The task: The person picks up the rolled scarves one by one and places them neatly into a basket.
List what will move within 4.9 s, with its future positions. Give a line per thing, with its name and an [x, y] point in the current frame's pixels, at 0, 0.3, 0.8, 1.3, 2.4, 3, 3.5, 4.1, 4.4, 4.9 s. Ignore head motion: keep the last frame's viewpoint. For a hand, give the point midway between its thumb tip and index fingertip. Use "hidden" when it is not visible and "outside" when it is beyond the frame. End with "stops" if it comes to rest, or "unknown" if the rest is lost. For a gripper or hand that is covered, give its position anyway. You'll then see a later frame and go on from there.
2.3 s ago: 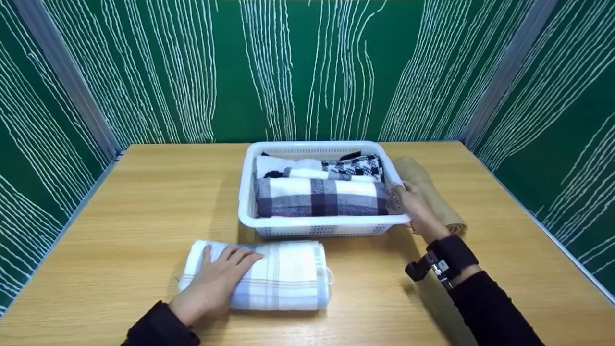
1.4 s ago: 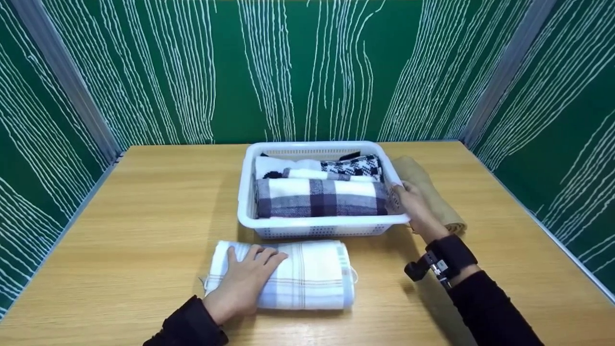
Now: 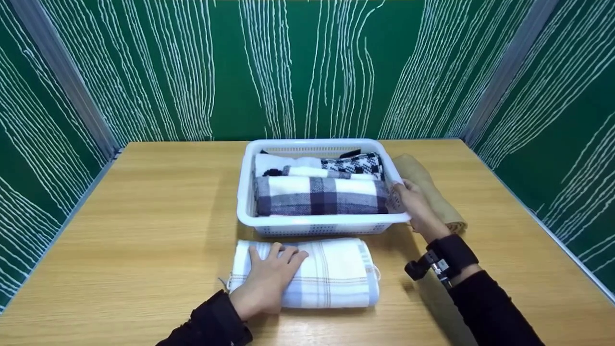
white and light blue plaid rolled scarf: [305, 274] [313, 273] [315, 272] [316, 272] [314, 270] [313, 273] [317, 266] [324, 248] [327, 235] [328, 216]
left hand: [304, 276] [311, 275] [311, 273] [279, 252] [275, 257] [273, 260] [272, 251] [276, 232] [279, 221] [280, 201]
right hand: [405, 180] [406, 180] [405, 180] [420, 196] [377, 251] [369, 252] [378, 246] [389, 229] [393, 218] [393, 200]

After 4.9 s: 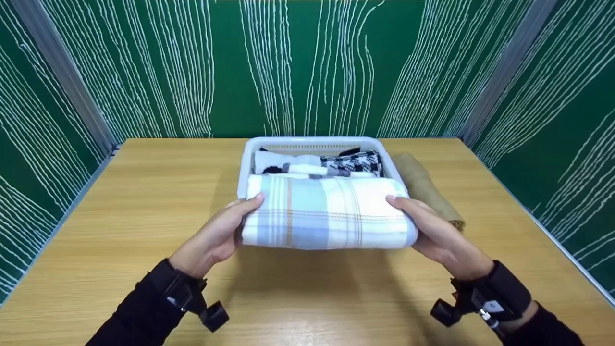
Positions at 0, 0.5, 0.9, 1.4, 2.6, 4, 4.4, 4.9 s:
white and light blue plaid rolled scarf: [329, 212] [329, 192] [331, 180] [331, 162] [325, 141] [319, 154] stops
left hand: [280, 198] [281, 176] [285, 165] [286, 147] [278, 132] [280, 149] stops
right hand: [393, 197] [393, 176] [394, 164] [392, 145] [384, 126] [373, 144] stops

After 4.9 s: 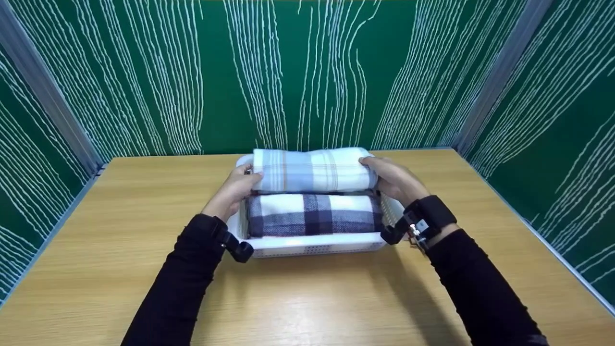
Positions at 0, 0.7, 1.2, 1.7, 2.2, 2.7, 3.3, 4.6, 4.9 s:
tan rolled scarf: [422, 225] [422, 225] [422, 225] [424, 214] [421, 212] [424, 217] [433, 231] [439, 251] [443, 260]
left hand: [270, 167] [250, 179] [249, 196] stops
right hand: [370, 160] [405, 161] [440, 179] [433, 199] [429, 205] [431, 210] [437, 220] [446, 237] [448, 243]

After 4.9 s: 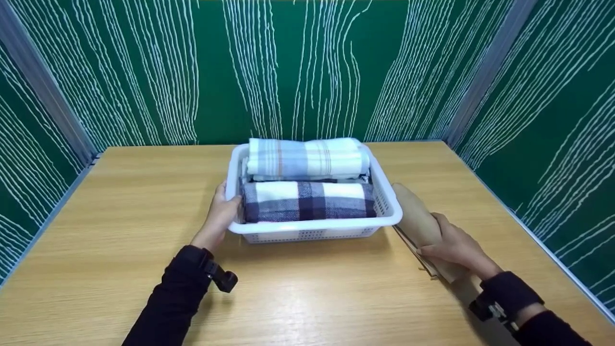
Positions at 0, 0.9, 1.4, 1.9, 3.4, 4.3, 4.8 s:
tan rolled scarf: [427, 233] [433, 245] [435, 252] [436, 261] [431, 274] [412, 273] [396, 272]
right hand: [435, 229] [441, 242] [445, 249] [448, 256] [449, 274] [426, 273] [410, 272]

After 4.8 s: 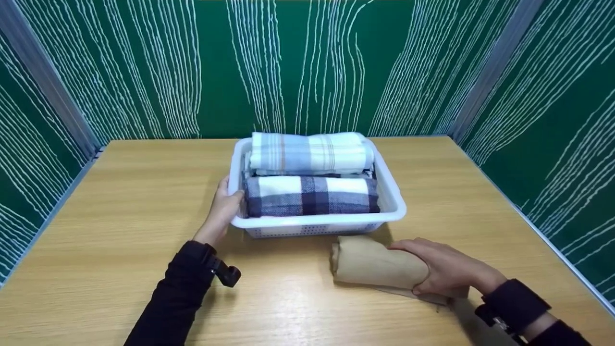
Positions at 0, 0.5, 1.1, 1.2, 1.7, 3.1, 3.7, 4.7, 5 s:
tan rolled scarf: [399, 268] [384, 268] [371, 266] [367, 267] [358, 267] [337, 271] [332, 272] stops
left hand: [249, 180] [249, 180] [249, 181] [249, 181] [249, 181] [249, 181] [249, 180] [241, 199] [250, 234]
right hand: [412, 269] [398, 267] [384, 267] [382, 266] [374, 268] [354, 269] [349, 271] [382, 244] [392, 248]

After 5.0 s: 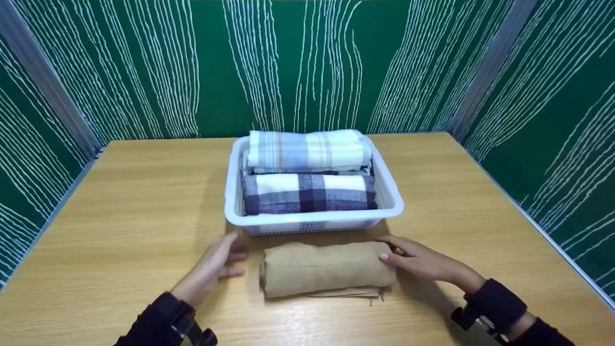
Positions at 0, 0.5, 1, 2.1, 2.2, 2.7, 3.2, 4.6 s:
tan rolled scarf: [329, 269] [329, 270] [327, 269] [324, 250] [324, 241] [320, 192] [316, 181] hidden
left hand: [249, 232] [284, 256] [285, 253] [276, 236] [275, 226] [268, 177] [270, 168] unknown
right hand: [389, 244] [385, 246] [378, 249] [383, 227] [384, 218] [379, 172] [370, 162] unknown

